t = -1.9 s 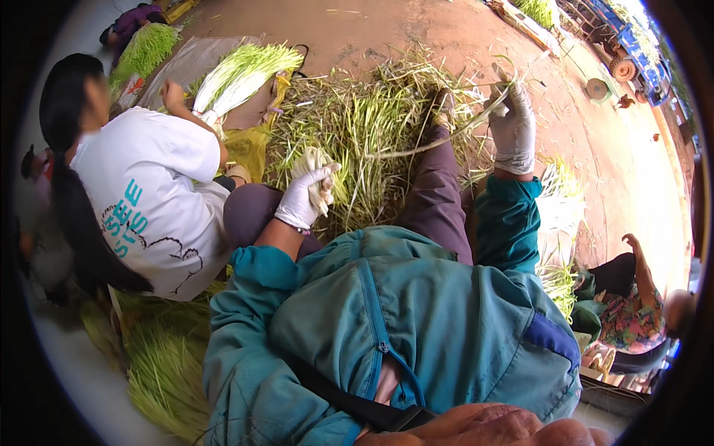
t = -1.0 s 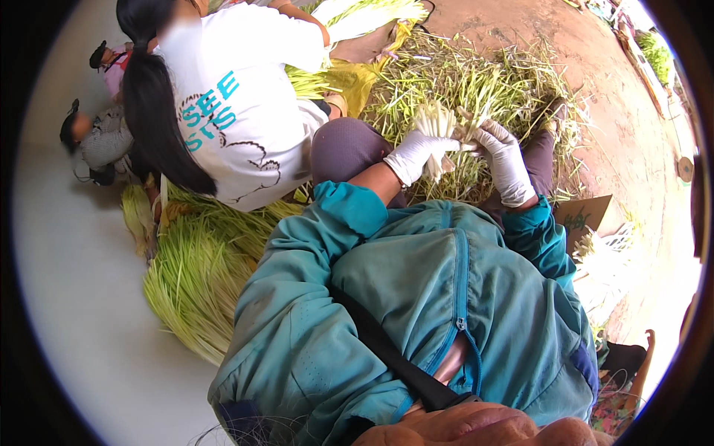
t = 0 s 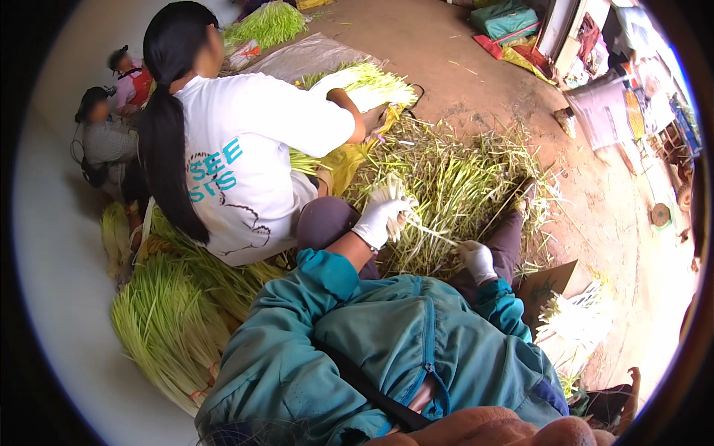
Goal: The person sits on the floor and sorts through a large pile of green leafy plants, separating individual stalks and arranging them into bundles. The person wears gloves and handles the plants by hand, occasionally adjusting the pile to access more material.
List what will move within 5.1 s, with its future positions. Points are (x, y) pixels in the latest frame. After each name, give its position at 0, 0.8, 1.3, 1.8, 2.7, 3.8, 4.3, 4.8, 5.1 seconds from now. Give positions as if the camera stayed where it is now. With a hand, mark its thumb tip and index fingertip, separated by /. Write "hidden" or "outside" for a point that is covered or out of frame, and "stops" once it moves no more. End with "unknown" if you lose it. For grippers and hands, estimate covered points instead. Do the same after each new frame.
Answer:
bunch of pale yellow-green stalks: (394, 203) (399, 203) (402, 208) (396, 204) (390, 195) (397, 203) (402, 191) (395, 189) (399, 198)
left hand: (404, 202)/(407, 199) (409, 211)/(414, 199) (416, 215)/(418, 205) (394, 201)/(402, 202) (395, 194)/(404, 186) (411, 199)/(417, 202) (410, 194)/(420, 190) (403, 182)/(417, 184) (410, 191)/(424, 195)
right hand: (458, 246)/(458, 247) (445, 238)/(440, 232) (431, 255)/(430, 249) (529, 229)/(523, 223) (484, 233)/(475, 238) (456, 212)/(445, 198) (418, 233)/(411, 222) (471, 254)/(467, 245) (419, 250)/(413, 253)

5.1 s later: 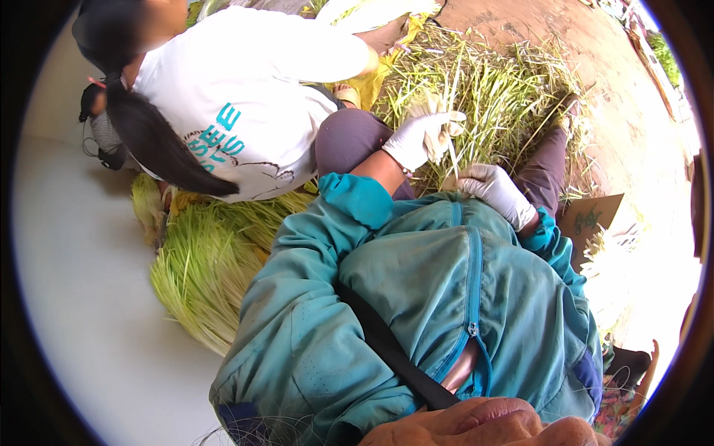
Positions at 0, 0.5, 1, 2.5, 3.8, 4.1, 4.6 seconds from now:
bunch of pale yellow-green stalks: (433, 120) (447, 130) (445, 131) (414, 174) (470, 120) (438, 139) (424, 176)
left hand: (446, 113)/(461, 115) (465, 147)/(475, 140) (462, 144)/(467, 154) (425, 207)/(442, 150) (416, 187)/(411, 182) (377, 192)/(373, 181) (387, 237)/(362, 177)
right hand: (459, 184)/(453, 186) (463, 165)/(455, 163) (496, 165)/(491, 158) (521, 158)/(523, 163) (512, 65)/(494, 59) (473, 99)/(460, 87) (463, 135)/(451, 120)

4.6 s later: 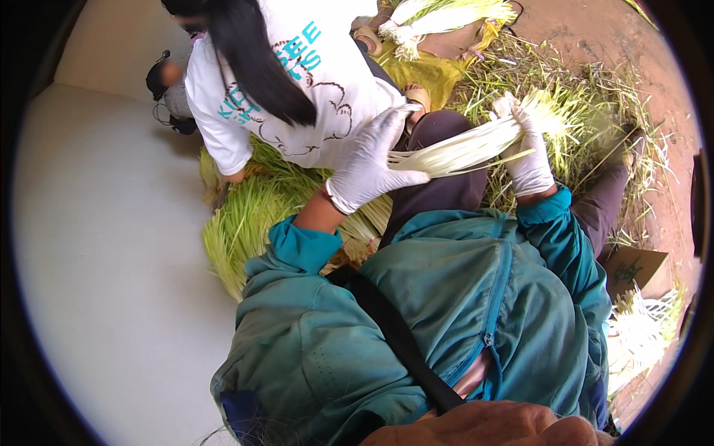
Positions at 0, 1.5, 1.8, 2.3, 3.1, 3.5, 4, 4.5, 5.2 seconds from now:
bunch of pale yellow-green stalks: (477, 145) (499, 103) (508, 103) (502, 122) (487, 131) (500, 125) (518, 120) (547, 110) (537, 110)
left hand: (427, 178)/(414, 109) (465, 138)/(463, 80) (488, 145)/(486, 73) (541, 161)/(549, 97) (457, 163)/(450, 103) (445, 157)/(451, 113) (460, 159)/(457, 78) (488, 170)/(502, 159) (495, 178)/(507, 166)
right hand: (516, 106)/(507, 95) (545, 81)/(532, 70) (543, 81)/(531, 71) (548, 109)/(536, 95) (538, 105)/(521, 100) (538, 104)/(521, 98) (538, 101)/(520, 96) (512, 123)/(496, 114) (546, 97)/(532, 78)

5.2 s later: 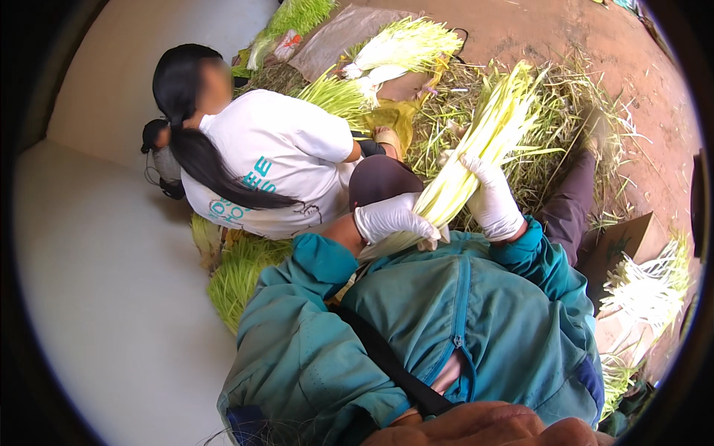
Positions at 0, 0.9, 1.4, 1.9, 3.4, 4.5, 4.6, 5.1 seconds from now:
bunch of pale yellow-green stalks: (466, 167) (470, 175) (484, 178) (479, 179) (464, 199) (447, 195) (455, 194) (498, 190)
left hand: (434, 243)/(449, 223) (466, 232)/(474, 225) (471, 240)/(479, 231) (468, 240)/(475, 232) (449, 256)/(452, 251) (439, 243)/(445, 235) (443, 250)/(450, 236) (460, 274)/(479, 237)
right hand: (469, 157)/(459, 133) (489, 219)/(477, 215) (517, 204)/(508, 185) (518, 209)/(503, 189) (572, 182)/(561, 182) (491, 253)/(471, 218) (482, 246)/(459, 212) (489, 209)/(473, 182)

